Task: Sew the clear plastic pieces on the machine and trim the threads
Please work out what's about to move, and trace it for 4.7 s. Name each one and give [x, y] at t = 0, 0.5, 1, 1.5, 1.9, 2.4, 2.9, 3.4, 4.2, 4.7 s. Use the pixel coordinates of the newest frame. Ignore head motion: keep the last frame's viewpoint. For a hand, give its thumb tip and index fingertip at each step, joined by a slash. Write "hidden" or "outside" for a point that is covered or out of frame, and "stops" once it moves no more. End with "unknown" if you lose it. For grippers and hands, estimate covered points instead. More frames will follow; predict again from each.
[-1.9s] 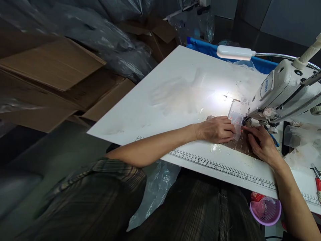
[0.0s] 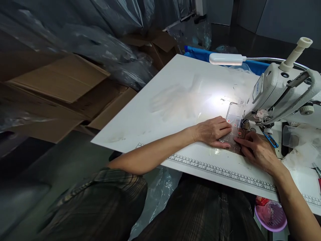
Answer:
clear plastic piece: [232, 136] [234, 133] [235, 124] [236, 123] [237, 122] stops
left hand: [230, 148]/[232, 132] [236, 140]/[234, 128] [236, 130]/[239, 125] [236, 132]/[240, 126] [237, 132]/[239, 127] [237, 132]/[239, 125] [233, 138]/[234, 139] [231, 140]/[235, 140] [232, 136]/[235, 138] [231, 139]/[234, 140]
right hand: [242, 145]/[234, 139] [242, 145]/[233, 140] [244, 140]/[236, 134] stops

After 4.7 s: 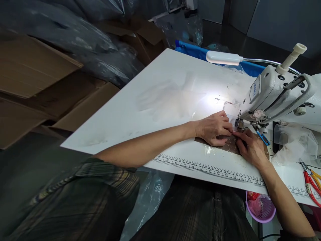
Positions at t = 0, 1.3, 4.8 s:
left hand: [226, 139]/[229, 139] [228, 136]/[232, 127] [224, 132]/[222, 130]
right hand: [239, 139]/[231, 133] [241, 136]/[237, 129] [271, 156]/[259, 148]

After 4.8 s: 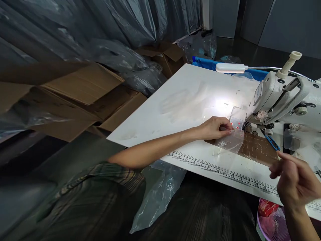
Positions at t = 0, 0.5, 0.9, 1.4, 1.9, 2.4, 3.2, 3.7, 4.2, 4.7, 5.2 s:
clear plastic piece: [230, 140] [231, 138] [228, 134] [226, 136] [225, 142] [230, 138] [233, 142] [235, 141] stops
left hand: [232, 134]/[230, 132] [233, 132]/[231, 130] [227, 113]/[225, 122] [234, 162]/[244, 154] [231, 136]/[233, 129] [226, 124]/[229, 111] [234, 138]/[242, 137] [237, 140]/[237, 142] stops
right hand: [278, 158]/[266, 151] [239, 140]/[235, 133] [244, 131]/[242, 130] [229, 149]/[221, 148] [236, 140]/[230, 139] [242, 135]/[242, 138] [239, 141]/[236, 140] [247, 137]/[242, 134] [245, 140]/[239, 132] [246, 141]/[238, 135] [245, 142]/[237, 136]

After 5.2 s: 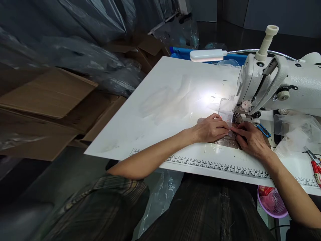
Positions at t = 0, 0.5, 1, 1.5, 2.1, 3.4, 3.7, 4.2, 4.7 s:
clear plastic piece: [229, 133] [227, 130] [227, 130] [227, 130] [226, 130] [229, 120] [229, 118] stops
left hand: [227, 132]/[227, 134] [228, 132]/[226, 135] [226, 135]/[226, 136] [226, 131]/[226, 131] [226, 129]/[228, 126] [229, 125]/[233, 122] [229, 125]/[233, 122] [229, 126]/[231, 122] [227, 132]/[227, 134]

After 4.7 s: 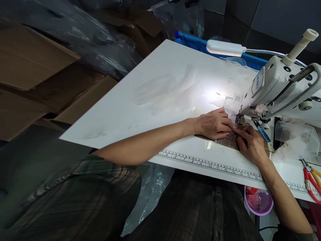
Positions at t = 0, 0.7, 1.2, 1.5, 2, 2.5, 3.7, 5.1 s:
clear plastic piece: [232, 118] [232, 115] [233, 111] [232, 111] [233, 109] [231, 105] hidden hidden
left hand: [229, 132]/[228, 135] [228, 135]/[228, 134] [228, 134]/[230, 131] [229, 134]/[230, 128] [230, 134]/[232, 122] [232, 123]/[234, 114] [175, 64]/[182, 65] [213, 109]/[214, 110]
right hand: [239, 135]/[231, 129] [238, 135]/[232, 128] [238, 132]/[233, 124] [238, 133]/[234, 125] [248, 124]/[243, 130] [247, 137]/[244, 131] [243, 140]/[242, 131] [246, 139]/[242, 134]

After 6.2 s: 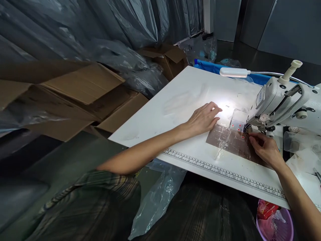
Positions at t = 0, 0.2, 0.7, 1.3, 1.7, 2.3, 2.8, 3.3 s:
clear plastic piece: [231, 138] [232, 144] [235, 142] [231, 149] [230, 136] [234, 142] [234, 143] [238, 139]
left hand: [218, 118]/[221, 115] [234, 135]/[235, 139] [238, 132]/[237, 136] [235, 135]/[231, 135] [240, 123]/[243, 116] [237, 138]/[234, 140] [237, 134]/[234, 137] [236, 146]/[234, 146]
right hand: [249, 137]/[246, 136] [249, 138]/[244, 136] [251, 138]/[246, 136] [237, 142]/[237, 151] [241, 138]/[240, 135] [245, 144]/[238, 137] [245, 151]/[235, 145] [249, 144]/[238, 138]

